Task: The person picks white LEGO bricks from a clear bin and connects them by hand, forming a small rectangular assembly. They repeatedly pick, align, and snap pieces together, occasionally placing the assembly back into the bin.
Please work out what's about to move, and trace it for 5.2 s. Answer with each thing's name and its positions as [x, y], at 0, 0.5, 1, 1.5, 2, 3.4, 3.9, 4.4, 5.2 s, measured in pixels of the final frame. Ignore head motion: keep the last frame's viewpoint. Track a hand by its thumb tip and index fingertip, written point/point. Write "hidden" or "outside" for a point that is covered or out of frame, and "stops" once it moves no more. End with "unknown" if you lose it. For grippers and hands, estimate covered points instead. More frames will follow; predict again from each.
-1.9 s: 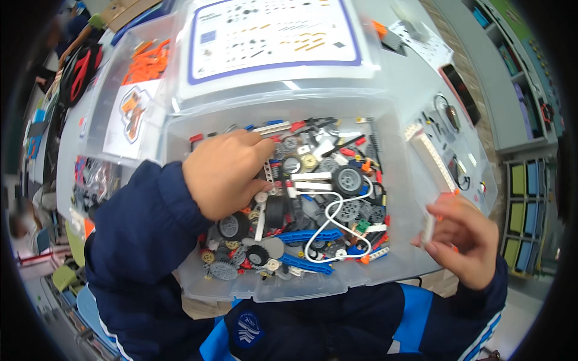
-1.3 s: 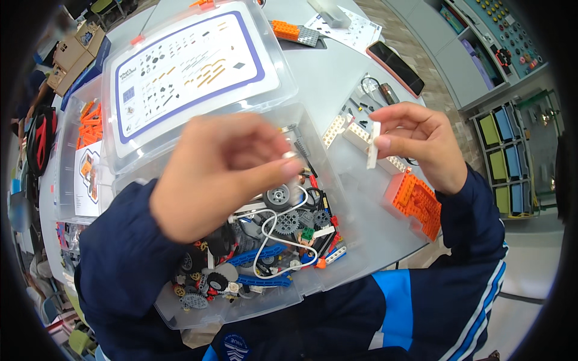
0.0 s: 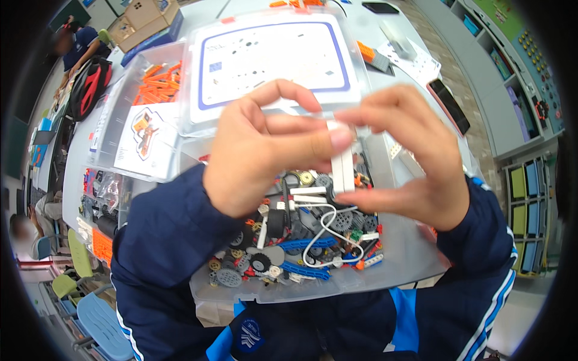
white LEGO beam: [348, 158] [335, 194] [304, 172] [303, 169] [274, 131] [300, 140] [292, 135] [250, 105] [278, 130]
white LEGO beam: [337, 158] [325, 195] [294, 174] [293, 171] [265, 133] [290, 140] [285, 136] [241, 108] [269, 131]
white LEGO beam: [308, 190] hidden hidden hidden [314, 186] [320, 140] [307, 129] [268, 98] [293, 129]
white LEGO beam: [310, 199] [310, 199] [310, 199] [310, 199] [310, 199] [310, 199] [310, 199] [310, 199] [295, 127]
left hand: [343, 138]/[317, 109] [336, 202]/[344, 182] [302, 171]/[317, 165] [300, 169]/[316, 163] [274, 133]/[284, 122] [302, 157]/[308, 138] [297, 156]/[303, 130] [263, 114]/[265, 94] [290, 145]/[294, 124]
right hand: [356, 189]/[349, 120] [339, 224]/[330, 164] [346, 228]/[322, 197] [352, 215]/[335, 203] [348, 218]/[331, 195] [321, 153]/[324, 126] [299, 140]/[293, 116] [304, 146]/[297, 131] [294, 112]/[299, 109]

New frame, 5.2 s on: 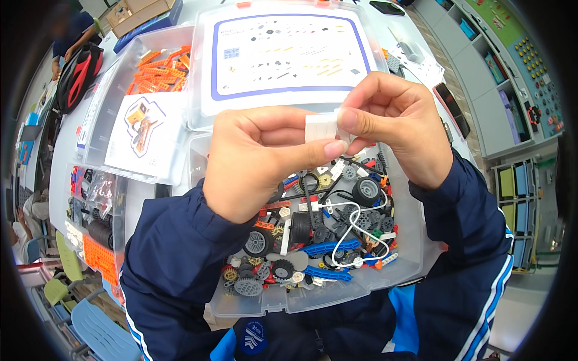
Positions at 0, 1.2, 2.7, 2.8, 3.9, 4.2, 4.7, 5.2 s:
white LEGO beam: [322, 130] [336, 187] [497, 182] [494, 183] [421, 162] [417, 159] hidden hidden
white LEGO beam: [312, 130] [325, 183] [493, 178] [491, 179] [418, 162] [413, 159] hidden hidden
white LEGO beam: [331, 129] [346, 190] [501, 185] [498, 187] [425, 163] [421, 159] hidden hidden
white LEGO beam: [343, 129] [358, 194] [505, 188] [502, 190] [428, 164] [425, 159] hidden hidden
left hand: [340, 149]/[336, 125] [337, 182]/[344, 148] [502, 197]/[492, 197] [500, 193]/[490, 194] [336, 110]/[337, 105] [314, 125]/[321, 116] [312, 125]/[315, 116] [311, 135]/[313, 124]
right hand: [345, 112]/[344, 109] [332, 217]/[324, 146] [482, 208]/[489, 212] [480, 205]/[487, 209] [433, 187]/[422, 179] [428, 181]/[416, 172] [418, 178]/[414, 174] [414, 173]/[414, 171]

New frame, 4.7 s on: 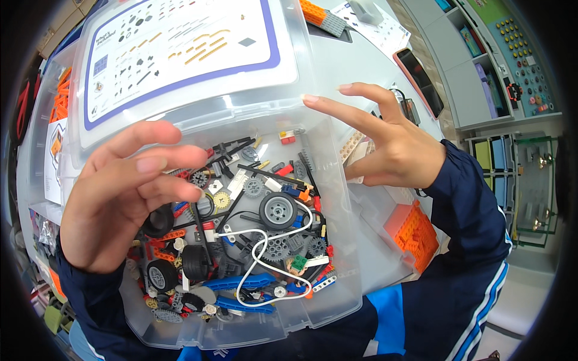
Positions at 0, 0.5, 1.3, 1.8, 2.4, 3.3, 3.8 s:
left hand: [152, 153]/[171, 130] [151, 170]/[169, 143] [159, 190]/[161, 146] [158, 196]/[155, 146] [157, 212]/[155, 128] [154, 210]/[153, 123] [153, 208]/[152, 126]
right hand: [367, 177]/[359, 175] [360, 171]/[360, 170] [358, 177]/[351, 177] [353, 171]/[358, 174] [348, 163]/[358, 164] [348, 151]/[348, 148] [344, 161]/[347, 152]

